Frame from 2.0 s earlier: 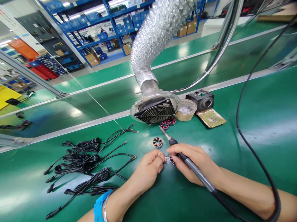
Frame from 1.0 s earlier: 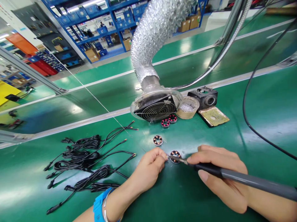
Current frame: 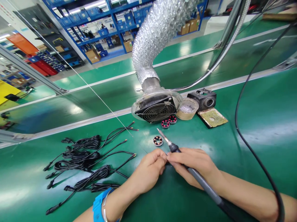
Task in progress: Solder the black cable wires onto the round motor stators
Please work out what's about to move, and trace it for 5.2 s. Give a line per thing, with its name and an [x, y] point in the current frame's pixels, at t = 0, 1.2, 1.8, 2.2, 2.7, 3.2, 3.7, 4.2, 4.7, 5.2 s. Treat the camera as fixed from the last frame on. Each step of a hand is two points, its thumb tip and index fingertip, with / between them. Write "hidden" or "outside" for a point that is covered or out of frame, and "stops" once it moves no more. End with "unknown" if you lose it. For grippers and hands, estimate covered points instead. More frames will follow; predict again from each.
soldering iron: [193, 171] [190, 171] [195, 168] [222, 172] [220, 175] [223, 178] [230, 158] [199, 163] [190, 166] [185, 170]
round stator with copper coils: hidden [170, 160] [172, 157] [174, 155] [174, 155] [174, 155] [174, 155] [173, 155] [170, 161] [173, 166]
bundled black cable: [101, 187] [101, 187] [102, 188] [103, 187] [102, 188] [103, 188] [102, 188] [101, 189] [100, 189] [111, 192]
left hand: [167, 155]/[164, 165] [167, 157]/[163, 166] [165, 156]/[163, 165] [166, 155]/[164, 165] [166, 156]/[164, 166] [166, 157]/[163, 166] [167, 156]/[165, 164] [165, 156]/[163, 163] [169, 163]/[166, 170] [178, 197]/[176, 172]
right hand: [177, 160]/[168, 159] [177, 166]/[168, 159] [180, 160]/[171, 154] [207, 172]/[194, 166] [203, 174]/[193, 171] [206, 176]/[191, 170] [205, 148]/[197, 139] [182, 156]/[179, 154] [178, 164]/[170, 159] [176, 164]/[169, 163]

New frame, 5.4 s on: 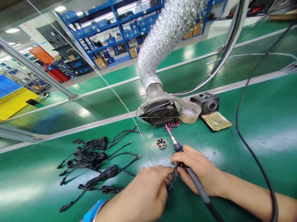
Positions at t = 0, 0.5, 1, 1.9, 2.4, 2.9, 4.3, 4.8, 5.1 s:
round stator with copper coils: [179, 166] [200, 208] stops
round stator with copper coils: [161, 144] [167, 152] [174, 164] [173, 163] [176, 159] [178, 162] [174, 164] stops
bundled black cable: [105, 175] [105, 175] [105, 175] [105, 175] [104, 176] [104, 176] [113, 173] stops
left hand: [164, 187]/[180, 179] [164, 157]/[171, 152] [169, 160]/[165, 164] [166, 155]/[162, 161] [173, 169]/[168, 172] [159, 173]/[158, 176] [168, 159]/[166, 169] [168, 162]/[165, 171] [169, 162]/[165, 171]
right hand: [182, 168]/[173, 164] [183, 165]/[176, 156] [179, 167]/[168, 160] [182, 169]/[167, 157] [183, 166]/[171, 154] [188, 168]/[172, 156] [177, 168]/[175, 165] [178, 161]/[172, 161] [180, 163]/[173, 160]

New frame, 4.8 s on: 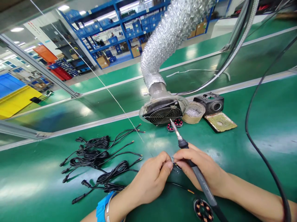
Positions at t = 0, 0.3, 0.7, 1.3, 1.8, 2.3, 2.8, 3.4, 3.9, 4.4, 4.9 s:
soldering iron: [196, 171] [196, 171] [194, 169] [191, 161] [220, 163] [221, 162] [220, 165] [221, 167] [203, 169] [197, 172] [196, 171]
left hand: [171, 162]/[168, 171] [172, 163]/[168, 171] [172, 160]/[167, 168] [168, 159]/[166, 165] [168, 158]/[167, 166] stops
right hand: [182, 162]/[176, 162] [183, 163]/[176, 161] [181, 161]/[175, 159] [180, 156]/[173, 150] [199, 159]/[189, 151] [203, 160]/[195, 159] [202, 164]/[193, 160] [204, 166]/[194, 161] [185, 160]/[176, 154] [182, 161]/[173, 160] [181, 162]/[171, 158]

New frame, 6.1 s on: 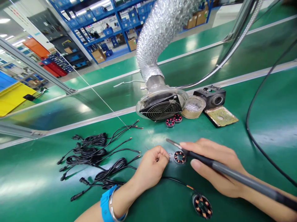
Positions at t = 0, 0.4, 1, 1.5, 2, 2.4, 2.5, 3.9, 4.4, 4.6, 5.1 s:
soldering iron: [216, 166] [226, 165] [225, 170] [227, 171] [196, 172] [199, 176] [198, 176] [209, 167] [229, 172] stops
round stator with copper coils: [180, 157] [180, 157] [180, 157] [180, 157] [176, 158] [173, 158] [173, 157] [178, 155] stops
right hand: [194, 159]/[183, 147] [206, 163]/[195, 161] [206, 169]/[195, 165] [209, 168]/[197, 162] [179, 160]/[170, 159] [181, 163]/[172, 162] [181, 164]/[170, 162] [189, 158]/[178, 150] [210, 172]/[198, 168] stops

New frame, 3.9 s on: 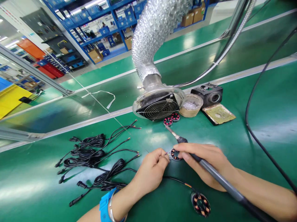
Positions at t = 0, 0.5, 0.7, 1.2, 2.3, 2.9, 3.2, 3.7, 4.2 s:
soldering iron: [207, 165] [226, 170] [224, 170] [226, 171] [249, 128] [196, 167] [192, 164] [188, 162] [187, 166]
left hand: [167, 156]/[165, 165] [168, 156]/[165, 165] [168, 156]/[166, 165] [168, 156]/[166, 166] [170, 155]/[166, 164] [165, 159]/[166, 163] [167, 160]/[168, 165] [170, 158]/[172, 164] [169, 176]/[177, 177]
right hand: [186, 157]/[175, 149] [207, 171]/[196, 167] [207, 171]/[196, 168] [208, 173]/[196, 166] [221, 119]/[217, 110] [180, 160]/[175, 159] [179, 158]/[173, 156] [176, 157]/[166, 156] [178, 157]/[168, 153]

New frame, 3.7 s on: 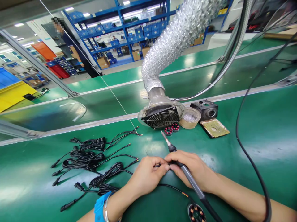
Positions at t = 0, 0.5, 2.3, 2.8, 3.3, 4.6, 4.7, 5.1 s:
soldering iron: [187, 171] [185, 175] hidden [102, 95] [124, 88] [207, 151] [203, 157] [179, 170]
round stator with copper coils: [171, 164] [173, 166] hidden hidden [124, 95] [118, 96] stops
bundled black cable: [110, 173] [112, 175] [104, 202] [58, 105] [94, 103] [81, 104] stops
round stator with red coils: [168, 131] [168, 131] [168, 131] [168, 131] hidden hidden [172, 144] [169, 164]
round stator with red coils: [175, 128] [175, 128] [175, 128] [175, 128] hidden [174, 133] [171, 137] [156, 155]
left hand: [169, 166]/[171, 173] [168, 184]/[175, 186] [71, 215]/[83, 212] [60, 122]/[63, 118] [62, 144]/[67, 153] [170, 141]/[174, 135] [166, 151]/[172, 145] [156, 168]/[162, 167]

